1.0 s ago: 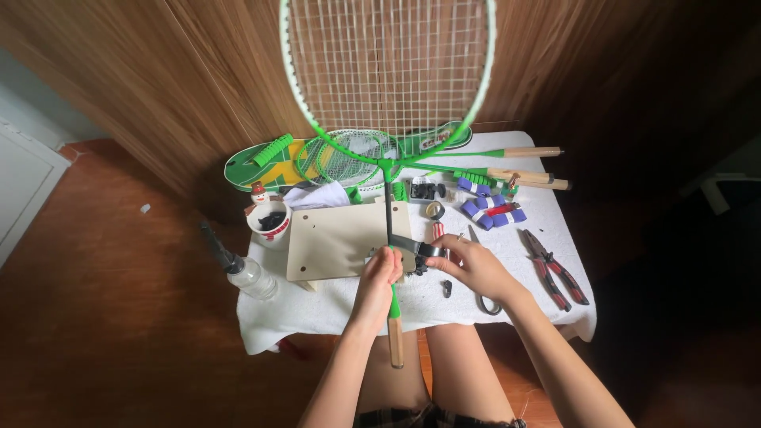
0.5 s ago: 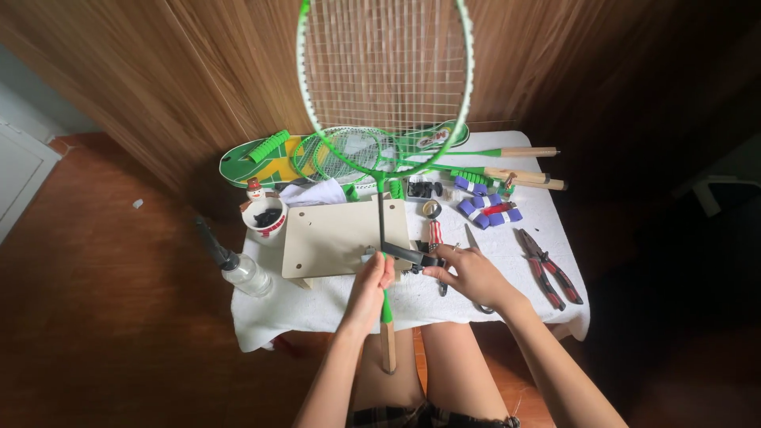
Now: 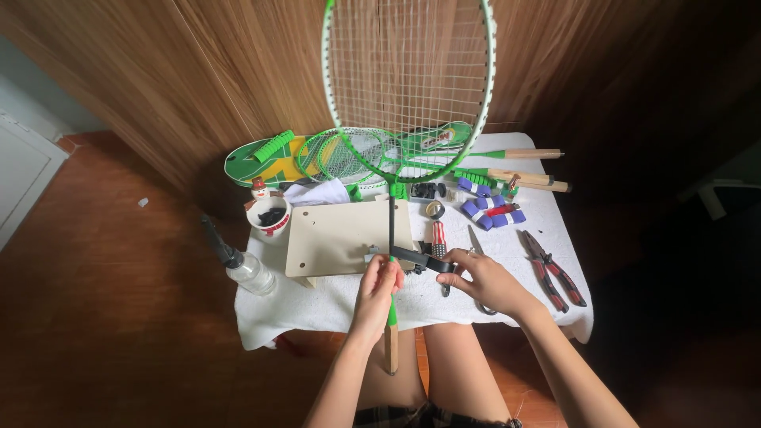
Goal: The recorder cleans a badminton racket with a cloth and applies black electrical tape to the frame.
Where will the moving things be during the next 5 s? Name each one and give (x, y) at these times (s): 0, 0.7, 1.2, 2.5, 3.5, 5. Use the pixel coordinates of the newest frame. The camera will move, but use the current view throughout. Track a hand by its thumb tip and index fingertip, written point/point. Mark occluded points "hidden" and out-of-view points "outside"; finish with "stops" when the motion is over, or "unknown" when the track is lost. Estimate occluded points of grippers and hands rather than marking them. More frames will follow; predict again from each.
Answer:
green and white badminton racket with black-taped shaft: (392, 185) (379, 191) (385, 192) (390, 190) (371, 190) (374, 188)
left hand: (394, 262)/(400, 269) (380, 265)/(399, 277) (398, 278)/(402, 282) (398, 278)/(401, 277) (386, 277)/(393, 276) (385, 274)/(398, 283)
right hand: (438, 281)/(445, 267) (431, 287)/(434, 268) (432, 290)/(437, 271) (427, 287)/(428, 266) (434, 292)/(436, 266) (430, 293)/(425, 268)

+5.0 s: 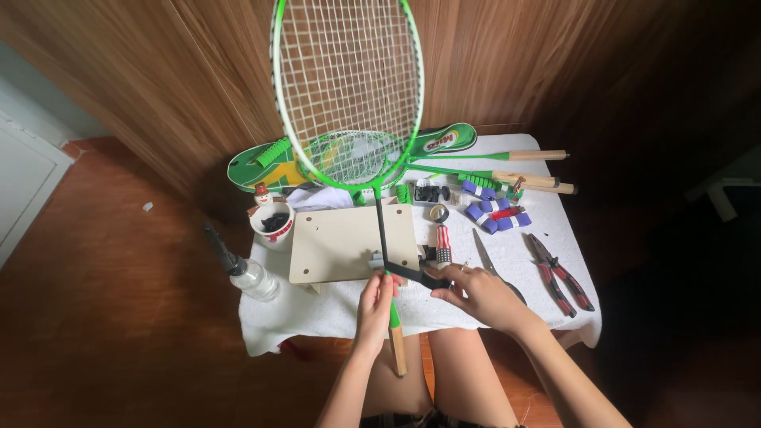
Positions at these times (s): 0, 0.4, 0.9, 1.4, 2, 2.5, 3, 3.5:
green and white badminton racket with black-taped shaft: (377, 189) (389, 183) (393, 161) (384, 197) (389, 194) (409, 166) (397, 181) (386, 204)
roll of black electrical tape: (436, 278) (439, 276) (439, 270) (430, 288) (433, 288) (439, 271) (445, 281) (442, 294)
left hand: (388, 275)/(400, 284) (398, 280)/(401, 277) (394, 271)/(409, 283) (389, 290)/(402, 299) (402, 298)/(407, 298) (396, 278)/(408, 287) (395, 284)/(407, 296) (404, 311)/(412, 309)
right hand: (433, 295)/(428, 269) (438, 293)/(437, 272) (438, 288)/(437, 269) (429, 306)/(423, 282) (432, 306)/(432, 286) (442, 293)/(444, 266) (441, 297)/(438, 269) (436, 310)/(433, 285)

